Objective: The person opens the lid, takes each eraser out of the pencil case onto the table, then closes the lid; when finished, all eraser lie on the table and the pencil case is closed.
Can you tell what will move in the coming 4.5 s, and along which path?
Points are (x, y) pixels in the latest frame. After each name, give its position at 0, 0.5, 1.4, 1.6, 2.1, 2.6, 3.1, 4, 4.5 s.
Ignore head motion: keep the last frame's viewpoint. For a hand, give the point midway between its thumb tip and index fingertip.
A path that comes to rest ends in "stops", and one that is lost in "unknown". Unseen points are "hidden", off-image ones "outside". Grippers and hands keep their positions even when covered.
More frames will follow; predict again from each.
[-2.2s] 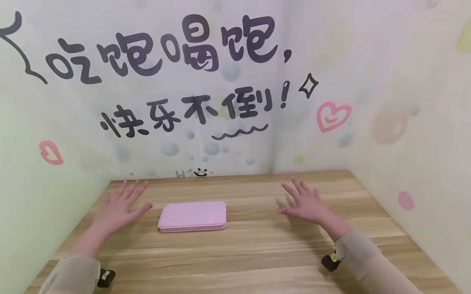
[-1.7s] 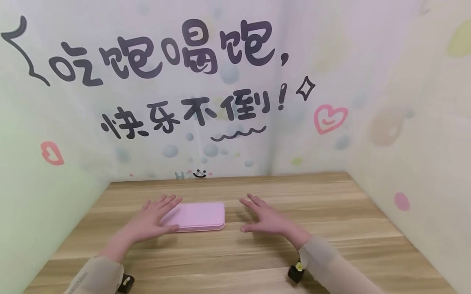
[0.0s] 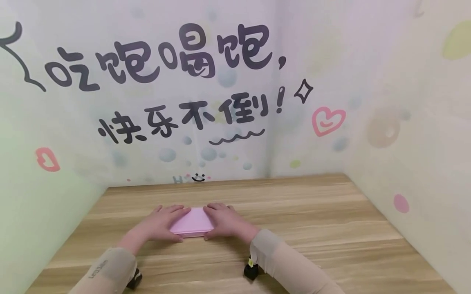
pink pencil case: (194, 222) (192, 222) (192, 222) (192, 222) (191, 221) (190, 219) (191, 213) stops
left hand: (186, 223) (187, 222) (188, 222) (187, 222) (178, 219) (165, 204) (161, 207) (164, 209) (166, 210)
right hand: (203, 221) (203, 221) (201, 222) (200, 221) (204, 215) (210, 203) (215, 190) (220, 184) (220, 190)

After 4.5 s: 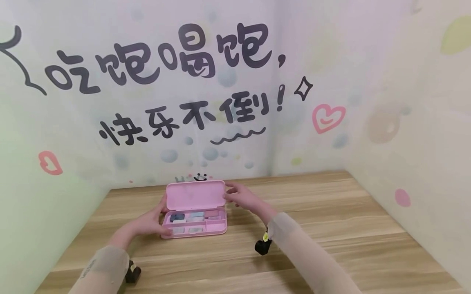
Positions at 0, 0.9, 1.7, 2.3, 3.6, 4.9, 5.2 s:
purple eraser: (212, 212) (212, 212) (212, 212) (213, 212) (214, 213) (218, 208) (226, 203)
right hand: (223, 189) (220, 207) (215, 214) (214, 215) (212, 216) (215, 207) (224, 202)

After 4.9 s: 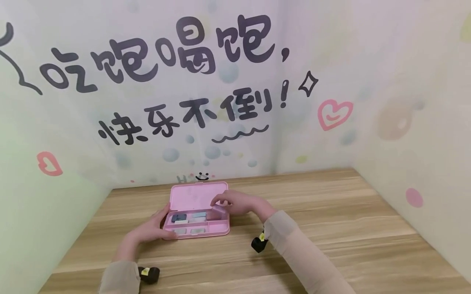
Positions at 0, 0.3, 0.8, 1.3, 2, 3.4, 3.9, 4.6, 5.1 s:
purple eraser: (220, 209) (228, 204) (239, 200) (246, 198) (246, 204) (248, 209) (248, 210) hidden hidden
right hand: (217, 207) (226, 203) (238, 199) (246, 199) (246, 203) (248, 209) (248, 210) (239, 205) (224, 207)

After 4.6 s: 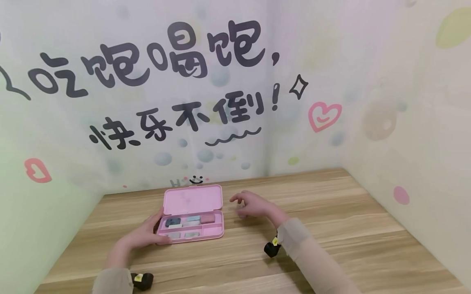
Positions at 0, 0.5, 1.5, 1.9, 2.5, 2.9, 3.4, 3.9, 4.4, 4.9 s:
pink eraser: (208, 218) (208, 218) (208, 218) (208, 219) (208, 218) (208, 218) (209, 217) (208, 213) (216, 208) (224, 206)
right hand: (233, 207) (218, 210) (208, 217) (206, 218) (206, 219) (207, 218) (208, 218) (209, 213) (215, 208) (222, 207)

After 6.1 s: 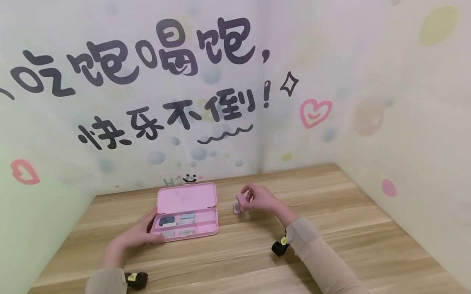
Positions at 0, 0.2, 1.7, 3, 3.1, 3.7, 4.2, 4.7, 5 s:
right hand: (241, 201) (242, 202) (246, 207) (221, 201) (215, 203) (193, 213) (190, 214) (188, 216) (187, 217)

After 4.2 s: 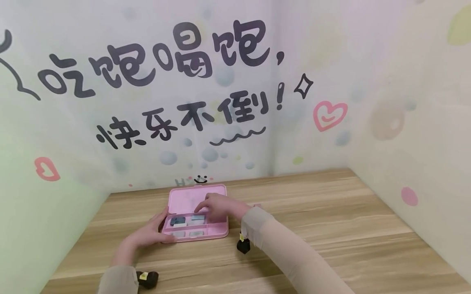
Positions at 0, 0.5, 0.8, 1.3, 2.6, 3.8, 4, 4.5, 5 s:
light blue eraser: (198, 217) (198, 217) (197, 217) (197, 217) (210, 210) (241, 205) (246, 203) (257, 202) (265, 200)
right hand: (201, 215) (199, 217) (198, 218) (197, 218) (210, 211) (239, 207) (245, 205) (255, 203) (264, 201)

